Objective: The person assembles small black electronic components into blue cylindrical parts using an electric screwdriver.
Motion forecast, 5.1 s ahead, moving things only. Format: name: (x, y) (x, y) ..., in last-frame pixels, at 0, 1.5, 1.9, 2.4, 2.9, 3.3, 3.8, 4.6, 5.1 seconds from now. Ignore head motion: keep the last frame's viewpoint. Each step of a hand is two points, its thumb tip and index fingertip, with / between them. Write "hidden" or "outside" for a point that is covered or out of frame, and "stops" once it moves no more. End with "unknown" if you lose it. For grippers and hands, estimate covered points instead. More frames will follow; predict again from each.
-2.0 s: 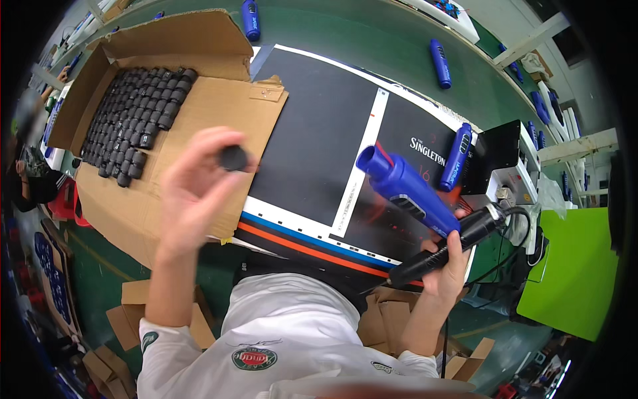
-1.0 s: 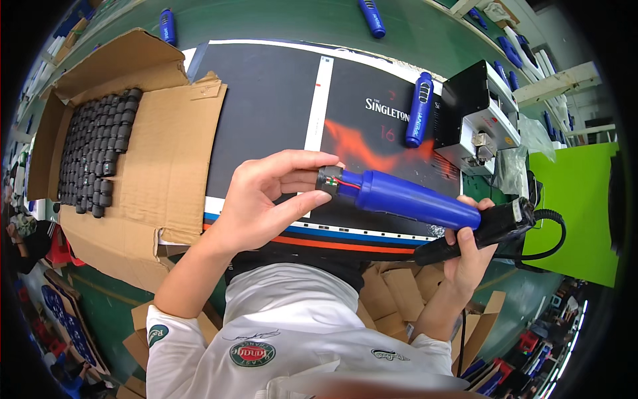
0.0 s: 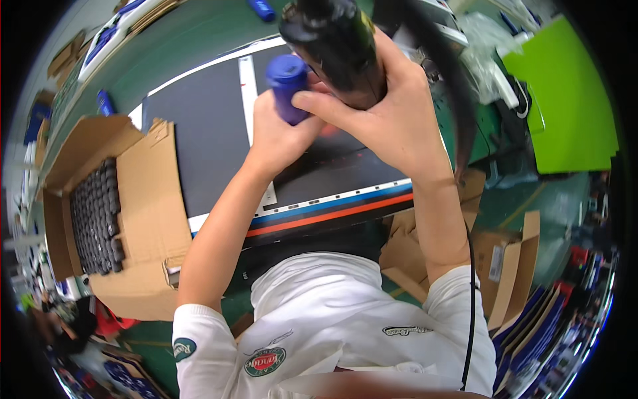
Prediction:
black electric screwdriver: (337, 50) (415, 156) (416, 155) (423, 155) (525, 125) (525, 65) (497, 82) (436, 107) (403, 93)
blue cylindrical housing: (290, 88) (197, 45) (146, 68) stops
blue cylindrical housing: (261, 8) (261, 8) outside (300, 118) (317, 140) (318, 141) (317, 145) (316, 148) (314, 149)
left hand: (328, 109)/(324, 94) (186, 35)/(200, 14) (243, 12)/(225, 7) (282, 157)/(295, 114) (308, 166)/(316, 132) (307, 165)/(315, 129) (311, 166)/(317, 130) stops
right hand: (311, 102)/(325, 42) (426, 142)/(417, 130) (427, 140)/(418, 129) (457, 140)/(429, 116) (579, 168)/(558, 90) (581, 116)/(528, 34) (572, 104)/(506, 37) (524, 204)/(417, 64) (422, 138)/(386, 83)

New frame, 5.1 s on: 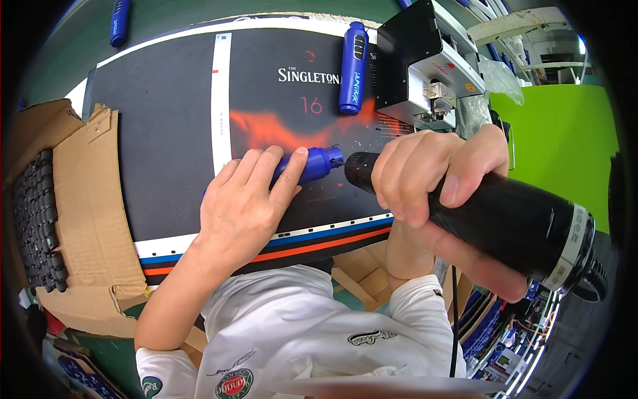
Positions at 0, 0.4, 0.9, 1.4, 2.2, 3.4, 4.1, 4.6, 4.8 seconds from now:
black electric screwdriver: (478, 211) (468, 187) (342, 211) (365, 194) (435, 217) (503, 249) (377, 64) (453, 160) (449, 163)
blue cylindrical housing: (289, 168) (287, 168) (238, 185) (298, 155) (350, 190) (403, 189) (323, 170) (326, 134) (327, 140)
small black round component: hidden hidden hidden hidden (175, 263) (237, 244) (285, 181) (281, 184) (279, 186)
left hand: (288, 188)/(299, 152) (281, 187)/(294, 144) (235, 258)/(182, 175) (62, 213)/(47, 207) (218, 240)/(209, 184) (255, 213)/(268, 151) (314, 122)/(319, 69) (318, 107)/(311, 106) (312, 114)/(308, 114)
right hand: (482, 277)/(459, 181) (524, 195)/(505, 142) (348, 193)/(329, 162) (380, 168)/(360, 141) (429, 217)/(434, 171) (471, 241)/(514, 190) (320, 85)/(359, 34) (443, 105)/(452, 58) (456, 110)/(460, 63)

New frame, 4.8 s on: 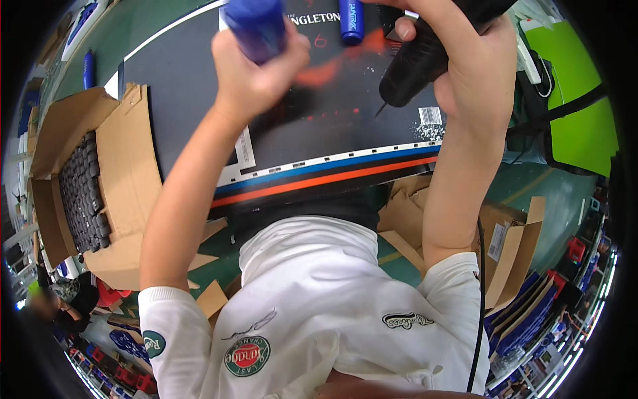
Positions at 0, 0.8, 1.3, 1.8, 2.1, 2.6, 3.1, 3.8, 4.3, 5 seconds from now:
black electric screwdriver: (439, 42) (428, 114) (419, 114) (423, 105) (420, 103) (427, 103) (557, 119) hidden (496, 51) (377, 4)
blue cylindrical housing: (256, 28) (188, 47) outside (198, 4) (166, 6) stops
blue cylindrical housing: outside outside outside outside outside (256, 73) (291, 101) (298, 106) (297, 111) (297, 116)
small black round component: (245, 87) (234, 89) outside outside outside outside outside outside hidden hidden
left hand: (298, 39)/(291, 39) (156, 5)/(164, 15) outside outside outside (237, 112)/(251, 63) (287, 122)/(307, 86) (288, 124)/(303, 85) (294, 121)/(308, 82) (298, 124)/(310, 85)
right hand: outside (451, 91)/(430, 63) (432, 96)/(415, 75) (431, 97)/(415, 73) (429, 97)/(408, 69) (466, 99)/(427, 66) (610, 190)/(584, 82) unknown

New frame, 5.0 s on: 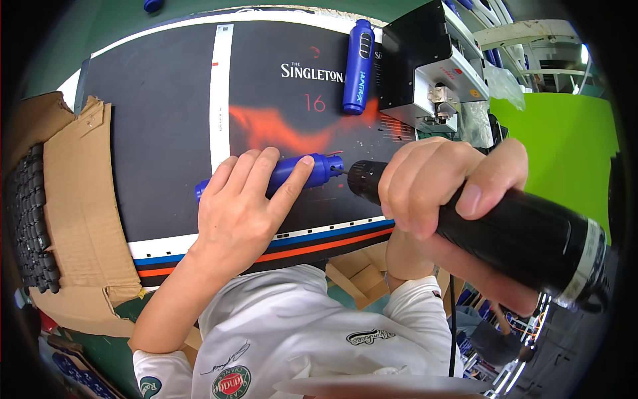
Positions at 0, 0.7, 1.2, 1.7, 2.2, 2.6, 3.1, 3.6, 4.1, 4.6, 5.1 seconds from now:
black electric screwdriver: (478, 219) (412, 202) (352, 199) (373, 197) (417, 209) (426, 211) (435, 216) (452, 220) (507, 247) (439, 110) (443, 143)
blue cylindrical housing: (274, 176) (296, 165) (286, 161) (309, 170) (352, 176) (349, 188) (348, 199) (359, 200) (378, 229) (340, 203) (345, 154)
small black round component: hidden hidden hidden (82, 244) (170, 231) (207, 237) (225, 233) (237, 231) (257, 208) (272, 197) (286, 187)
left hand: (282, 192)/(309, 160) (301, 229)/(286, 140) (41, 190)/(26, 184) (99, 250)/(78, 205) (175, 239)/(171, 164) (220, 238)/(210, 182) (230, 237)/(236, 194) (242, 232)/(251, 190) (262, 207)/(268, 180) (272, 174)/(281, 144) (330, 125)/(336, 88)
right hand: (510, 243)/(466, 213) (436, 177)/(418, 150) (357, 185)/(354, 144) (379, 179)/(378, 151) (421, 197)/(426, 169) (426, 207)/(432, 169) (424, 219)/(441, 177) (433, 220)/(455, 179) (441, 244)/(505, 182) (339, 165)/(400, 89) (394, 192)/(420, 116)

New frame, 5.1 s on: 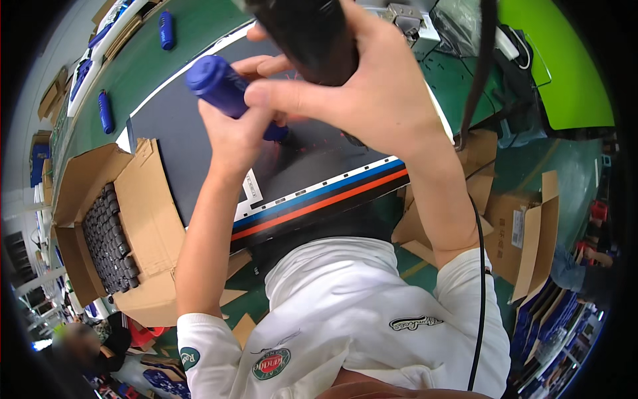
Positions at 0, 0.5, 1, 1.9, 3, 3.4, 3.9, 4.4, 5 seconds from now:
black electric screwdriver: (309, 40) (396, 81) (404, 128) (401, 124) (528, 28) outside (486, 9) (384, 56) (328, 72)
blue cylindrical housing: (231, 95) (242, 97) (193, 86) (150, 77) stops
blue cylindrical housing: (166, 30) (166, 30) (166, 30) (139, 56) (279, 145) (277, 143) (273, 145) (269, 150) (266, 150)
small black round component: (289, 132) (278, 130) (272, 131) (178, 22) stops
left hand: (271, 86)/(267, 60) (279, 96)/(281, 60) (189, 55)/(214, 32) (142, 67)/(128, 60) (285, 162)/(287, 127) (285, 160)/(287, 125) (288, 163)/(284, 126) (295, 164)/(291, 127) (296, 161)/(287, 128)
right hand: (268, 97)/(284, 37) (335, 29)/(346, 0) (408, 100)/(396, 84) (412, 112)/(395, 101) unknown

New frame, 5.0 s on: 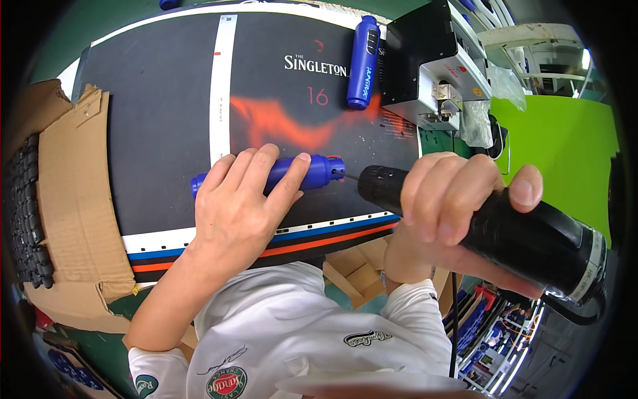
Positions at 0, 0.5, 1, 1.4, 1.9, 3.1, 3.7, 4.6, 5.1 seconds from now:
black electric screwdriver: (483, 219) (482, 245) (431, 194) (347, 198) (369, 190) (437, 215) (427, 210) (483, 133) (448, 130)
blue cylindrical housing: (271, 177) (275, 180) (270, 197) (264, 162) (282, 151) (343, 202) (334, 202) (354, 176) (311, 106)
small black round component: hidden hidden hidden hidden hidden (232, 209) (232, 215) (267, 153) hidden
left hand: (287, 193)/(302, 158) (289, 195)/(304, 160) (301, 212)/(283, 144) (180, 208)/(142, 142) (38, 171)/(28, 173) (216, 230)/(226, 192) (216, 235)/(228, 204) (270, 166)/(279, 86) (314, 119)/(324, 94)
right hand: (536, 248)/(523, 196) (500, 251)/(478, 234) (451, 180)/(440, 143) (349, 192)/(343, 150) (358, 185)/(368, 150) (409, 224)/(433, 185) (397, 221)/(419, 183) (378, 152)/(433, 92) (416, 134)/(427, 70)

